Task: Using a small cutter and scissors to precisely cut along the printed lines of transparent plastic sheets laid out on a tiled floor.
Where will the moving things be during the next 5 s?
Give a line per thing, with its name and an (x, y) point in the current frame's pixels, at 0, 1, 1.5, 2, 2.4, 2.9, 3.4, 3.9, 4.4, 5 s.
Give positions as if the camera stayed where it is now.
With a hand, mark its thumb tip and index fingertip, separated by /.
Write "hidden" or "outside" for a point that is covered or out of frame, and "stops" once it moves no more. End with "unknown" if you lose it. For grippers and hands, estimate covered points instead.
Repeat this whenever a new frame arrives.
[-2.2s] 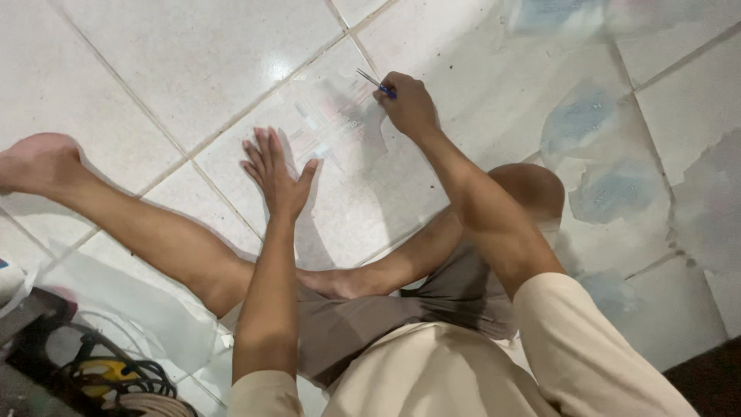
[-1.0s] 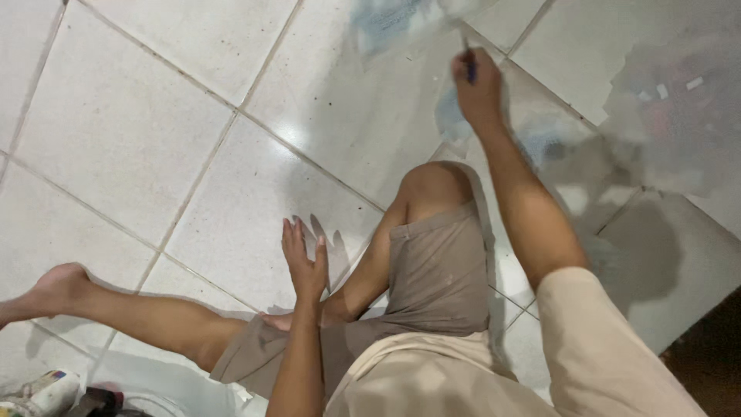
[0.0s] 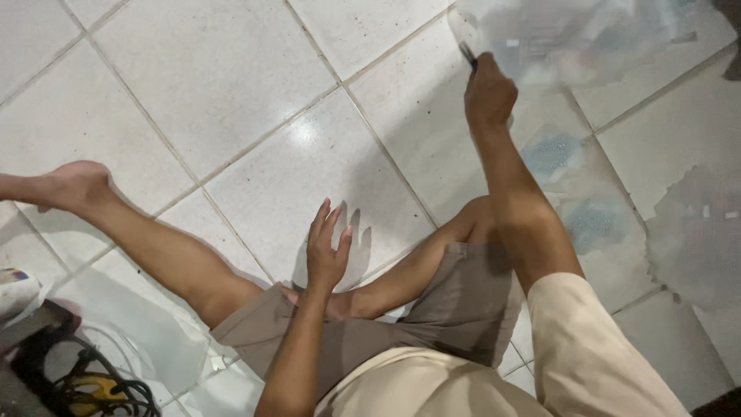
blue-handled thread snips: (470, 57) (410, 203) (369, 219) (356, 195) (347, 184) (337, 173) (320, 158) (305, 131) (300, 108) (294, 92)
large printed transparent plastic sheet: (550, 41) (330, 123) (299, 153) (296, 159) (293, 159) (292, 162) (287, 162) (287, 160) (282, 155) (282, 146)
left hand: (347, 229)/(339, 208) (330, 179)/(316, 152) (314, 194)/(287, 171) (321, 173)/(303, 145) (324, 170)/(303, 143) (325, 171)/(303, 143) (324, 170)/(296, 143) (320, 169)/(295, 144) (322, 170)/(296, 143) (315, 125)/(286, 100)
right hand: (473, 66)/(479, 71) (407, 212)/(409, 194) (372, 222)/(368, 226) (359, 191)/(352, 208) (352, 182)/(351, 200) (343, 170)/(343, 190) (326, 156)/(330, 177) (313, 129)/(306, 146) (307, 103)/(306, 122) (300, 87)/(301, 107)

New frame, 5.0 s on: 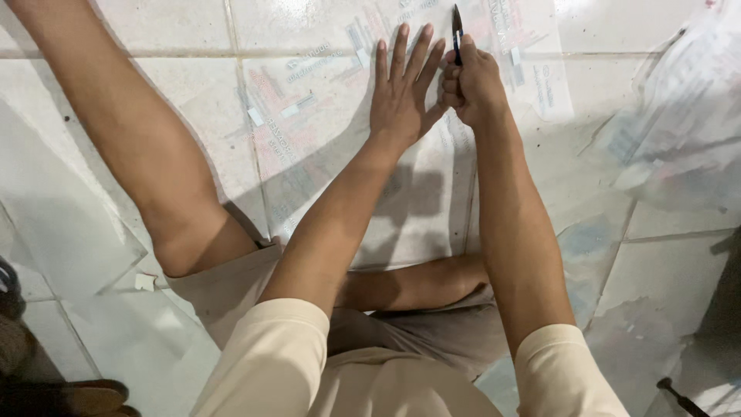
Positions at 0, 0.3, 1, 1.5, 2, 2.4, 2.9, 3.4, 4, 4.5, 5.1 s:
blue-handled thread snips: (457, 35) (462, 23) (407, 144) (375, 216) (354, 203) (351, 192) (352, 176) (342, 165) (334, 118) (325, 84) (315, 61)
large printed transparent plastic sheet: (394, 87) (394, 87) (369, 85) (350, 105) (338, 109) (337, 115) (338, 113) (337, 110) (336, 102) (345, 95) (338, 70)
left hand: (454, 94)/(442, 38) (452, 96)/(443, 37) (450, 99)/(442, 35) (320, 173)/(306, 126) (335, 176)/(305, 121) (338, 181)/(305, 120) (338, 184)/(304, 121) (338, 184)/(303, 120) (335, 182)/(309, 122) (337, 182)/(336, 129) (336, 184)/(331, 125)
right hand: (467, 34)/(452, 59) (472, 18)/(458, 46) outside (385, 218)/(376, 236) (362, 203)/(353, 224) (359, 195)/(352, 218) (361, 180)/(360, 203) (352, 167)/(350, 192) (343, 116)/(336, 142) (335, 85)/(343, 115) (321, 59)/(349, 77)

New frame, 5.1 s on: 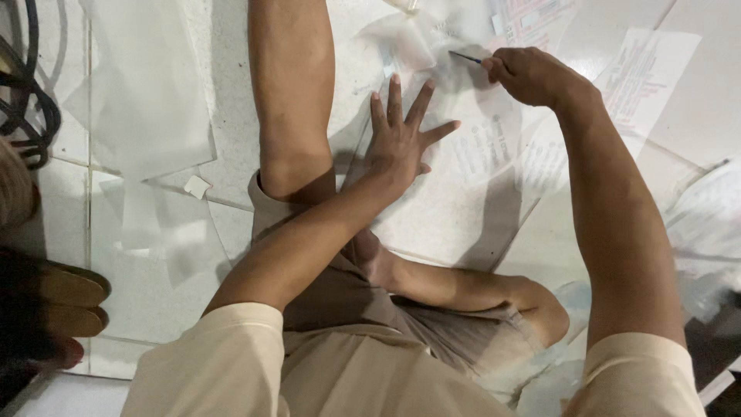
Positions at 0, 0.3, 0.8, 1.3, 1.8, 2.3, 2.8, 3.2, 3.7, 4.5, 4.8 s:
blue-handled thread snips: (472, 59) (472, 61) (467, 60) (445, 69) (435, 58) (518, 62) (475, 172) (409, 190) (407, 178) (418, 144) (416, 131)
large printed transparent plastic sheet: (480, 75) (485, 80) (501, 93) (499, 85) (505, 85) (554, 123) stops
plastic cutout with word-cloud print: hidden hidden hidden hidden hidden (453, 61) (441, 102) (445, 97) (445, 98) (445, 99) (451, 100)
left hand: (432, 174)/(460, 121) (466, 152)/(473, 90) (448, 161)/(470, 101) (445, 160)/(465, 105) (443, 161)/(458, 108) (439, 148)/(477, 82) (392, 135)/(430, 74) (393, 174)/(420, 99) (394, 174)/(419, 99) (386, 173)/(425, 87) (382, 174)/(430, 85)
right hand: (485, 60)/(490, 86) (491, 63)/(493, 88) (481, 58)/(491, 80) (454, 68)/(455, 96) (446, 60)/(432, 90) (515, 82)/(514, 67) (480, 182)/(466, 193) (417, 198)/(411, 224) (415, 186)/(403, 209) (427, 148)/(429, 177) (425, 131)/(433, 159)

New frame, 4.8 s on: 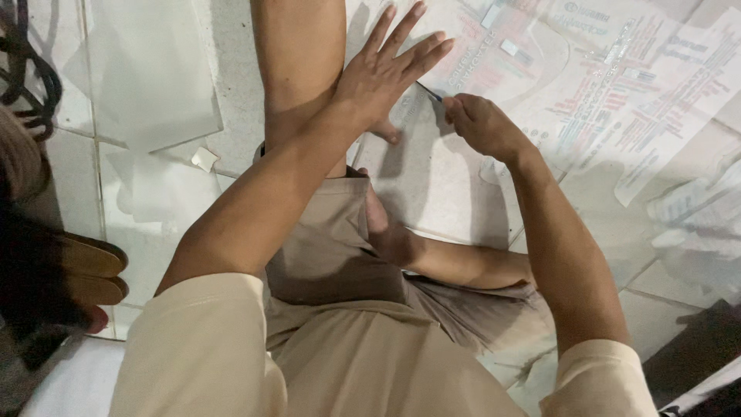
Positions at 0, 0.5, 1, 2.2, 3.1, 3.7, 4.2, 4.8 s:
blue-handled thread snips: (434, 96) (441, 100) (440, 88) (623, 299) (622, 382) (564, 412) (631, 382) (503, 222)
plastic cutout with word-cloud print: (475, 60) (491, 55) (499, 61) (504, 68) (635, 339) (565, 373) (590, 376) (590, 376)
left hand: (396, 144)/(452, 42) (397, 145)/(455, 40) (392, 106)/(396, 53) (465, 15)/(463, 2) (692, 357)/(685, 345) (543, 238)/(542, 213) (463, 220)/(483, 185) (439, 198)/(461, 158)
right hand: (445, 96)/(452, 127) (429, 99)/(442, 108) (436, 102)/(445, 113) (612, 288)/(615, 283) (623, 381)/(616, 356) (556, 395)/(559, 394) (620, 382)/(622, 368) (510, 236)/(486, 224)

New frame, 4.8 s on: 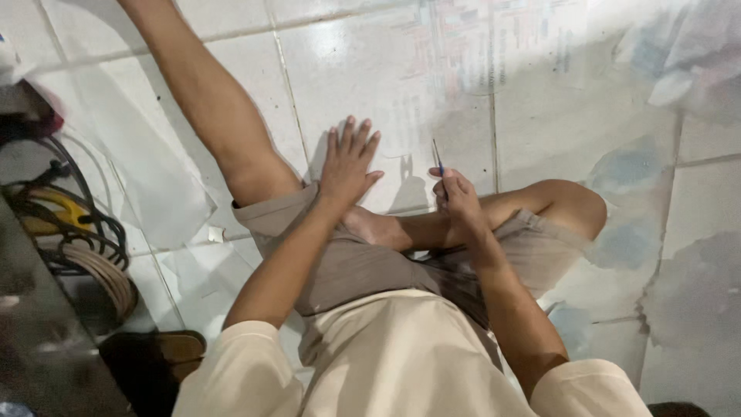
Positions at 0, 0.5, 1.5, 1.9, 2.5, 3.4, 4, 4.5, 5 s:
blue-handled thread snips: (439, 162) (402, 163) (388, 122) (378, 100) (387, 136) (446, 153) (425, 138) (412, 117) (399, 108)
large printed transparent plastic sheet: (446, 52) (446, 52) (446, 52) (446, 52) (427, 58) (370, 96) (370, 104) stops
left hand: (382, 174)/(378, 135) (375, 131)/(357, 97) (383, 133)/(356, 96) (381, 132)/(349, 96) (359, 130)/(323, 97) (392, 136)/(372, 84) (409, 128)/(385, 79) (408, 129)/(378, 77) (404, 120)/(383, 77)
right hand: (449, 169)/(430, 173) (411, 161)/(396, 178) (398, 121)/(391, 145) (382, 97)/(394, 120) (391, 144)/(396, 125) (454, 150)/(444, 170) (434, 138)/(430, 160) (420, 117)/(419, 143) (408, 112)/(400, 136)

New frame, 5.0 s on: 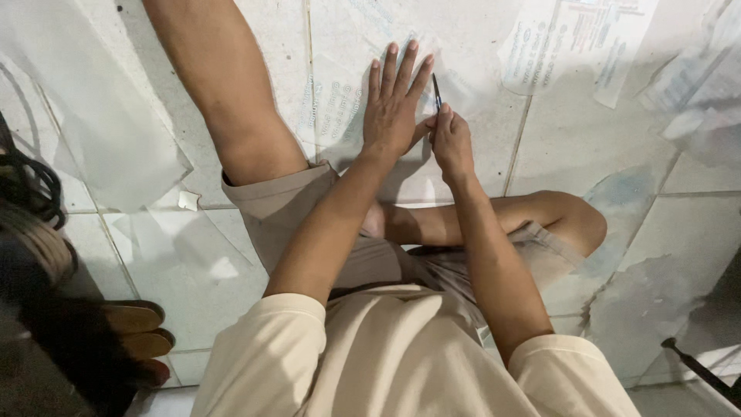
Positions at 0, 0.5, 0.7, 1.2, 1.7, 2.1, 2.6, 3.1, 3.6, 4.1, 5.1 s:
blue-handled thread snips: (438, 96) (438, 86) (459, 71) (470, 84) (458, 80) (449, 77) (437, 76) (427, 78) (412, 61) outside outside
large printed transparent plastic sheet: (391, 75) (386, 73) (386, 75) (367, 54) (364, 59) (362, 59) (360, 60) (362, 63) (359, 61) (352, 65) (388, 85)
left hand: (441, 112)/(430, 56) (428, 97)/(427, 56) (418, 113)/(430, 60) (432, 92)/(402, 31) (436, 91)/(401, 29) (438, 93)/(403, 29) (438, 92)/(400, 29) (441, 90)/(396, 29) (404, 67)/(390, 28) (436, 98)/(392, 27) (345, 51)/(313, 11)
right hand: (448, 103)/(431, 128) (449, 90)/(427, 104) (466, 75)/(445, 89) (483, 83)/(476, 113) (471, 75)/(476, 105) (465, 75)/(473, 102) (451, 79)/(464, 98) (439, 86)/(442, 104) (424, 66)/(414, 97) outside/(423, 21) outside

